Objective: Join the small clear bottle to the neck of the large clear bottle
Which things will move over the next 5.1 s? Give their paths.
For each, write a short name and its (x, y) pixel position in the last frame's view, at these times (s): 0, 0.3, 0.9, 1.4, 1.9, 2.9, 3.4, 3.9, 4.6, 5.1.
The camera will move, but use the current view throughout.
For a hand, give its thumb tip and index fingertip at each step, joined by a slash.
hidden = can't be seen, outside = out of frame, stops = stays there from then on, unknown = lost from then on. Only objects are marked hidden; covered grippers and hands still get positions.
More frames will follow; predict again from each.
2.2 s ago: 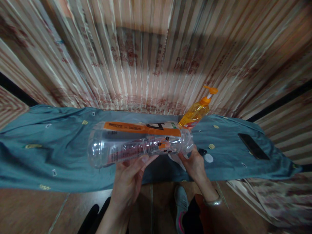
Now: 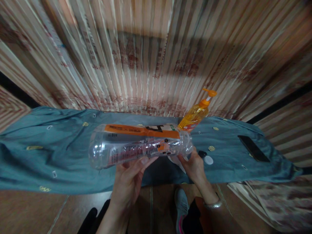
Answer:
left hand: (147, 155)/(144, 145) (147, 155)/(141, 143) (147, 154)/(142, 142) (146, 154)/(141, 141) (146, 154)/(141, 142) (146, 155)/(139, 141) (146, 154)/(141, 141) (145, 154)/(139, 140) (146, 155)/(143, 142) (146, 155)/(144, 145)

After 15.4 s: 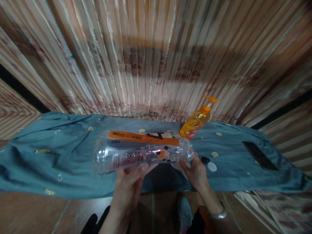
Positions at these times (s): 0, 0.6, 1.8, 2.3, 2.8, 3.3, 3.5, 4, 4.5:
left hand: (148, 161)/(143, 147) (149, 161)/(147, 149) (148, 161)/(142, 147) (147, 163)/(140, 147) (150, 164)/(144, 149) (150, 164)/(144, 148) (150, 164)/(144, 147) (151, 164)/(143, 146) (151, 165)/(148, 157)

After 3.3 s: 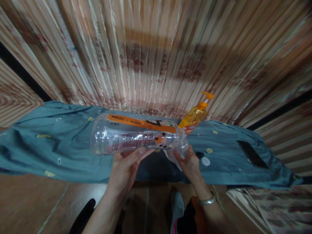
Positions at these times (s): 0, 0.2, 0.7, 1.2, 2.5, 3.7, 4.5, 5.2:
left hand: (146, 147)/(141, 133) (145, 147)/(141, 133) (147, 146)/(140, 132) (146, 147)/(145, 141) (147, 148)/(142, 132) (146, 148)/(143, 136) (147, 147)/(142, 132) (146, 147)/(142, 133)

